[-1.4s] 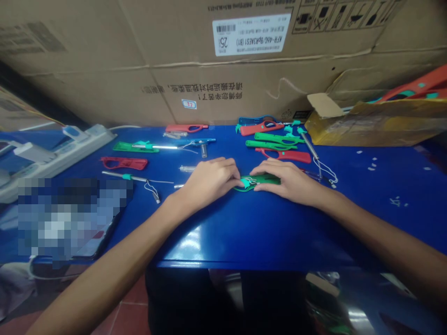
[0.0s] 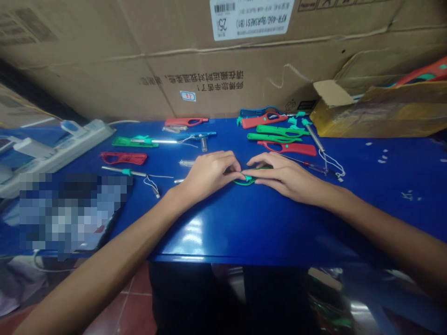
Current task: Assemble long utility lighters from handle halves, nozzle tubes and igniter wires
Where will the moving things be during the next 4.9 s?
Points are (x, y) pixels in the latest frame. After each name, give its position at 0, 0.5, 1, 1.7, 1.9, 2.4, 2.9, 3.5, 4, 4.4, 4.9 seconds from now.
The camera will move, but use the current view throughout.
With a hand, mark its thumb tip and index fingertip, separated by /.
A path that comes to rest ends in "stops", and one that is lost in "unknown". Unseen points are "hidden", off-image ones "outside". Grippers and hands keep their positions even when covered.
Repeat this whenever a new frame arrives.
left hand: (244, 177)/(237, 172) (236, 171)/(238, 173) (238, 169)/(240, 171) (239, 171)/(241, 173) (241, 174)/(239, 171) (245, 177)/(239, 172) (244, 178)/(239, 175) (246, 174)/(235, 169) (245, 175)/(239, 172) (244, 174)/(237, 170) (243, 170)/(240, 163)
right hand: (258, 181)/(240, 177) (257, 181)/(239, 176) (256, 181)/(241, 174) (256, 181)/(242, 175) (255, 181)/(242, 166) (255, 183)/(247, 172) (254, 180)/(251, 172) stops

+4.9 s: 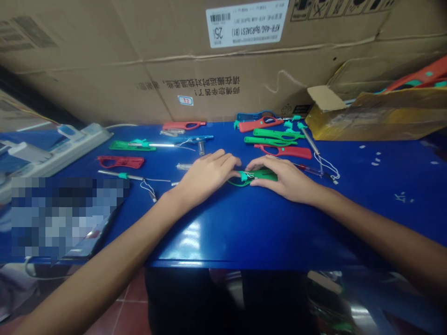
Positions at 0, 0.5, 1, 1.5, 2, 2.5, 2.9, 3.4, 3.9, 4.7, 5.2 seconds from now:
left hand: (240, 174)/(237, 166) (240, 176)/(247, 172) (241, 175)/(244, 172) (239, 173)/(240, 175) (241, 175)/(241, 174) (238, 174)/(232, 172) (237, 169)/(232, 171) (236, 170)/(231, 171) (237, 170)/(233, 171) (238, 171)/(235, 175) (230, 172)/(232, 167)
right hand: (250, 183)/(247, 172) (251, 184)/(247, 171) (250, 185)/(255, 181) (251, 185)/(249, 181) (252, 180)/(248, 181) (251, 185)/(252, 179) (251, 181)/(253, 180) (251, 180)/(255, 180) (254, 178)/(255, 180) (254, 182)/(243, 177) (253, 185)/(243, 181)

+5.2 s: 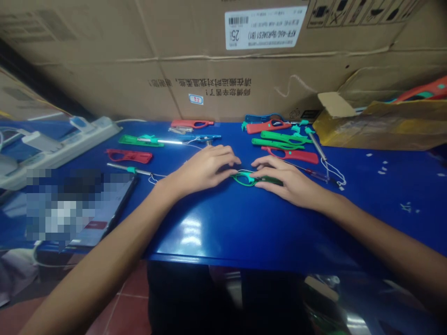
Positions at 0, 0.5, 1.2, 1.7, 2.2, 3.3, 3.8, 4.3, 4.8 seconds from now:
green lighter handle half with nozzle tube and igniter: (244, 177) (248, 172) (256, 179) (257, 180) stops
left hand: (237, 172)/(239, 167) (235, 172)/(238, 171) (250, 180)/(253, 177) (252, 179)/(253, 177) (253, 180)/(252, 178) (254, 180)/(253, 176) (253, 179)/(253, 176) (254, 181)/(254, 178) (255, 182)/(253, 181)

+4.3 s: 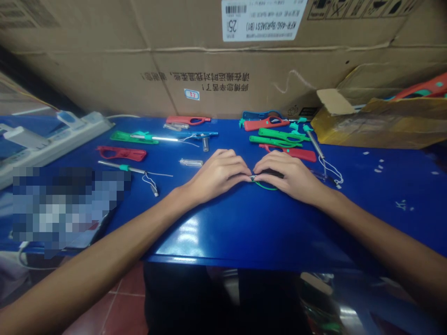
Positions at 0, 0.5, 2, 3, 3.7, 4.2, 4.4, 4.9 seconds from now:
green lighter handle half with nozzle tube and igniter: (256, 180) (257, 181) (245, 182) stops
left hand: (251, 180)/(252, 177) (252, 181)/(251, 180) (233, 183)/(240, 181) (234, 183)/(234, 183) stops
right hand: (255, 179)/(255, 178) (257, 180)/(254, 180) (264, 184)/(258, 184) (263, 170)/(263, 173) (253, 191)/(247, 183) (253, 187)/(252, 186) (256, 187)/(253, 184) (266, 190)/(266, 192)

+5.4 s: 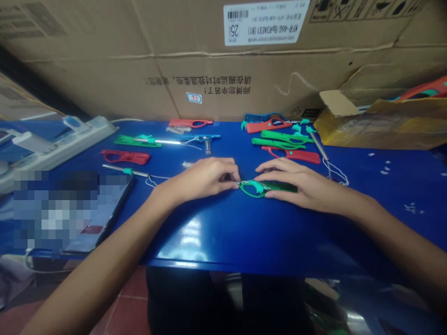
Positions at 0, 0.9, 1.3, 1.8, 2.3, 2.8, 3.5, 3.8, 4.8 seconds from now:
green lighter handle half with nozzle tube and igniter: (250, 187) (248, 187) (251, 184) (252, 182) (253, 183) (257, 185) (229, 178) stops
clear plastic fuel tank: (188, 165) (188, 165) (188, 165) (188, 165) (188, 165) (188, 165) (188, 165) (193, 164) (277, 158)
small clear-handled screwdriver: (315, 173) (315, 173) (315, 173) (315, 173) (315, 173) (315, 173) (317, 174) (307, 183) (307, 183)
left hand: (237, 186)/(237, 185) (237, 185)/(236, 185) (236, 182)/(235, 182) (240, 187)/(238, 182) (239, 182)/(237, 183) (241, 172)/(238, 170) (206, 137)/(205, 141) (208, 161)/(201, 158) (280, 153)/(273, 153)
right hand: (267, 194)/(253, 183) (261, 188)/(247, 184) (268, 188)/(252, 189) (263, 192)/(254, 185) (260, 196)/(257, 187) (332, 133)/(327, 141) (309, 159)/(311, 161) (308, 154)/(310, 160) (350, 129)/(348, 141)

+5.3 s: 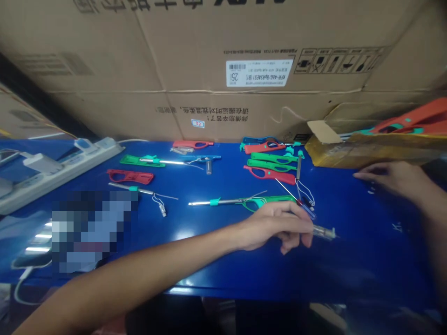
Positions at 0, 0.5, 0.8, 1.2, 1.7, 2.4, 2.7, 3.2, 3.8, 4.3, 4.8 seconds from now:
clear plastic fuel tank: (321, 232) (304, 211) (293, 197) (289, 187) (286, 191) (288, 192) (290, 193) (294, 194) (291, 192) (286, 179) (302, 193)
small white plastic piece: hidden hidden hidden (301, 186) (292, 188) (290, 190) (291, 191) (295, 194) (293, 191) (286, 177) (301, 191)
left hand: (316, 229)/(306, 226) (312, 226)/(291, 210) (296, 203)/(291, 192) (281, 192)/(287, 181) (292, 201)/(283, 183) (284, 193)/(283, 187) (284, 194)/(284, 187) (290, 195)/(285, 190) (290, 195)/(285, 186) (274, 181)/(276, 178) (290, 195)/(297, 186)

